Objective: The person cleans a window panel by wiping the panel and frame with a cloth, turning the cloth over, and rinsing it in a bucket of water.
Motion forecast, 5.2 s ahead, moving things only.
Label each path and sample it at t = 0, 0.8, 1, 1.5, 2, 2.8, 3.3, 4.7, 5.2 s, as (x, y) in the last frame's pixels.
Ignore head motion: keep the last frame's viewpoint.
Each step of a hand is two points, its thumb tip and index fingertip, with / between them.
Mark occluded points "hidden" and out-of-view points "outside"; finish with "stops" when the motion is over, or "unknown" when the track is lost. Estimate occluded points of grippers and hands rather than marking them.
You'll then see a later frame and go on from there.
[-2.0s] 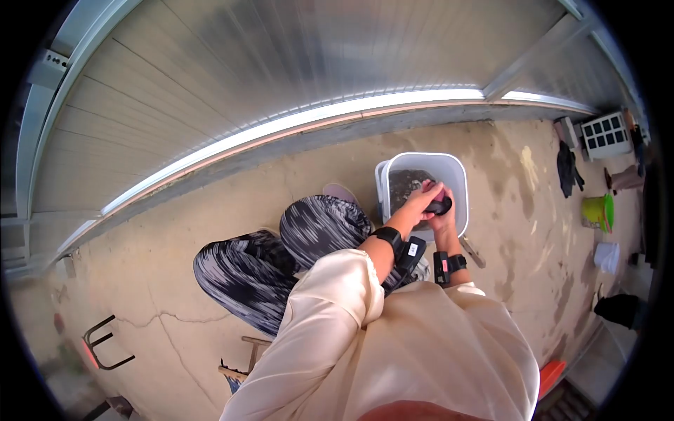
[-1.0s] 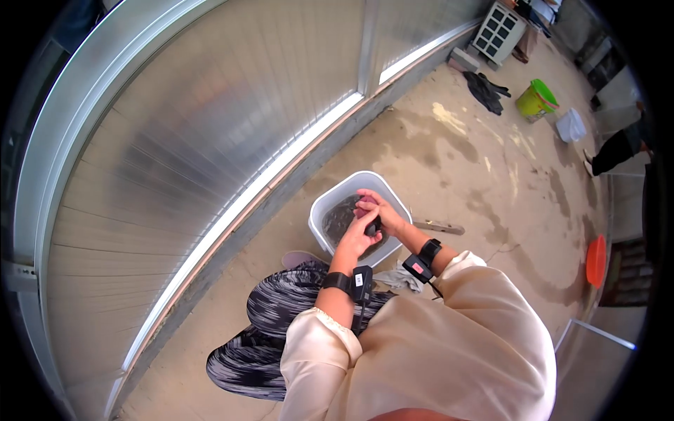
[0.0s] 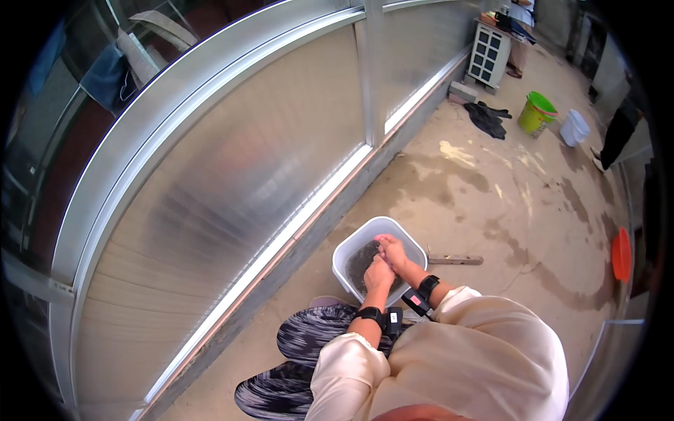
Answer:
maroon cloth with black trim: (381, 255) (387, 262) (390, 264) (386, 247) (387, 255) (383, 269) (389, 273) (379, 255) (388, 255)
left hand: (394, 262)/(381, 259) (390, 254)/(393, 257) (399, 265)/(397, 264) (393, 259)/(381, 259) (391, 263)/(377, 257) (374, 249)/(384, 248) (397, 263)/(395, 255) (403, 259)/(391, 250) (382, 254)/(380, 242)
right hand: (379, 239)/(375, 238) (381, 242)/(373, 239) (378, 251)/(373, 248) (380, 243)/(381, 243) (381, 239)/(379, 240) (380, 245)/(379, 244) (378, 253)/(372, 250) (376, 245)/(374, 245) (392, 241)/(393, 237)

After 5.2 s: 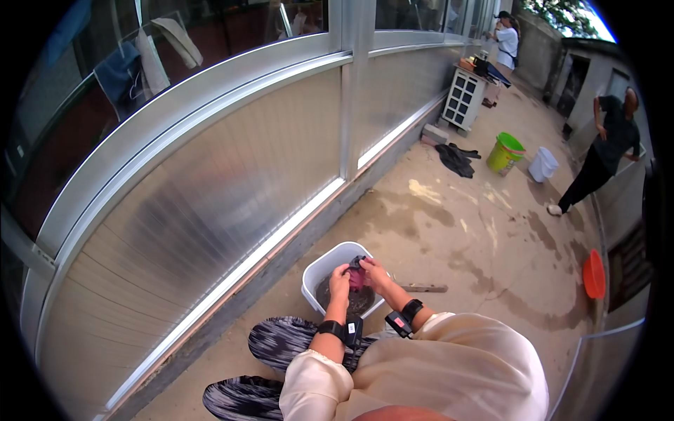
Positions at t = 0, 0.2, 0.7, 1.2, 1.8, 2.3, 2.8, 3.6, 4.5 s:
maroon cloth with black trim: (356, 275) (358, 267) (351, 275) (352, 277) (317, 282) (320, 287) (327, 285) (334, 269) (338, 271)
white square bucket with blue label: (343, 282) (343, 282) (343, 282) (343, 282) (343, 282) (346, 286) (344, 286) (405, 243) (476, 275)
left hand: (351, 273)/(349, 263) (338, 268)/(340, 270) (331, 265)/(340, 268) (356, 266)/(355, 270) (310, 274)/(316, 281) (316, 280)/(322, 287) (324, 276)/(322, 287) (331, 263)/(327, 270) (337, 267)/(336, 271)
right hand: (360, 261)/(360, 259) (364, 256)/(365, 250) (347, 271)/(352, 261) (355, 262)/(355, 260) (383, 258)/(384, 253) (373, 271)/(374, 260) (371, 273)/(373, 269) (436, 244)/(433, 240) (496, 283)/(502, 285)

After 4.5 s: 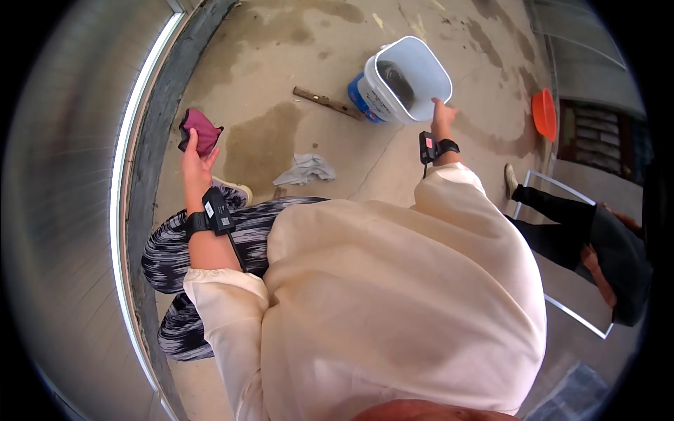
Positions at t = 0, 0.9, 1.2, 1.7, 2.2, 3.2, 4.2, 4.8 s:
maroon cloth with black trim: (200, 132) (221, 137) (227, 146) (224, 134) (222, 117) (204, 110) hidden (127, 70)
left hand: (194, 129)/(201, 131) (200, 129)/(197, 127) (191, 120)/(207, 120) (184, 122)/(196, 118) (209, 120)/(214, 121) (160, 130)/(158, 130) (122, 371)/(116, 369) (118, 348)/(112, 346)
right hand: (432, 98)/(440, 100) (249, 123)/(249, 104) (235, 143)/(223, 135) (224, 125)/(215, 131) (218, 113)/(226, 101) (189, 87)/(189, 87) unknown

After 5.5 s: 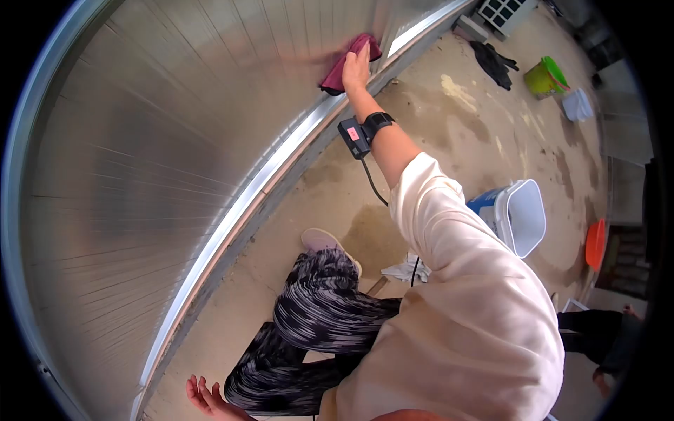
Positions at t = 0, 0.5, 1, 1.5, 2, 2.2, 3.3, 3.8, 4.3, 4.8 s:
maroon cloth with black trim: (349, 64) (249, 193) (189, 34) (214, 63) (263, 106) (216, 40) (305, 137) (196, 293) (238, 380) (297, 377)
left hand: (200, 387)/(189, 380) (195, 370)/(181, 360) (197, 354)/(185, 346) (201, 349)/(191, 341) (205, 343)/(195, 335) (205, 346)/(196, 338) (207, 350)/(200, 341) (188, 355)/(183, 343) (223, 392)/(205, 371) (281, 383)/(282, 372)
right hand: (351, 55)/(365, 41) (252, 177)/(261, 158) (171, 62)/outside (217, 71)/(225, 11) (262, 119)/(251, 76) (217, 54)/outside (298, 128)/(311, 111) (187, 278)/(175, 276) (220, 384)/(194, 355) (297, 380)/(258, 376)

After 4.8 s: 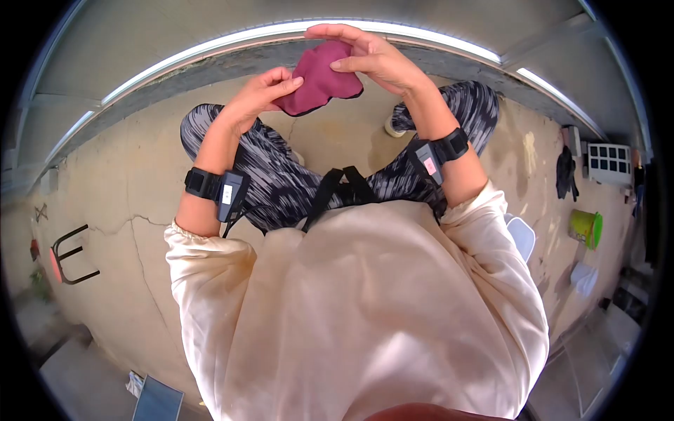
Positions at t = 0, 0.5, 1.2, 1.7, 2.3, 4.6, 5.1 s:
maroon cloth with black trim: (319, 78) (329, 58) (327, 77) (348, 81) (324, 81) hidden hidden
left hand: (298, 73)/(297, 81) (281, 28)/(280, 34) (307, 64)/(316, 66) (340, 94)/(340, 64) (320, 68)/(324, 75) unknown
right hand: (336, 59)/(318, 30) (368, 55)/(358, 52) (354, 67)/(349, 52) (357, 74)/(349, 67) (329, 73)/(334, 66) unknown

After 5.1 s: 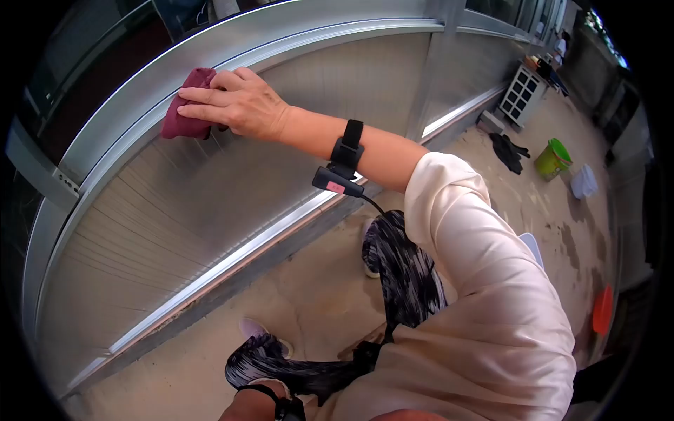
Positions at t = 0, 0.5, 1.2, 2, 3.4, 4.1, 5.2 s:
maroon cloth with black trim: hidden (423, 33) (222, 103) (144, 197) (169, 254) (225, 251) (244, 247)

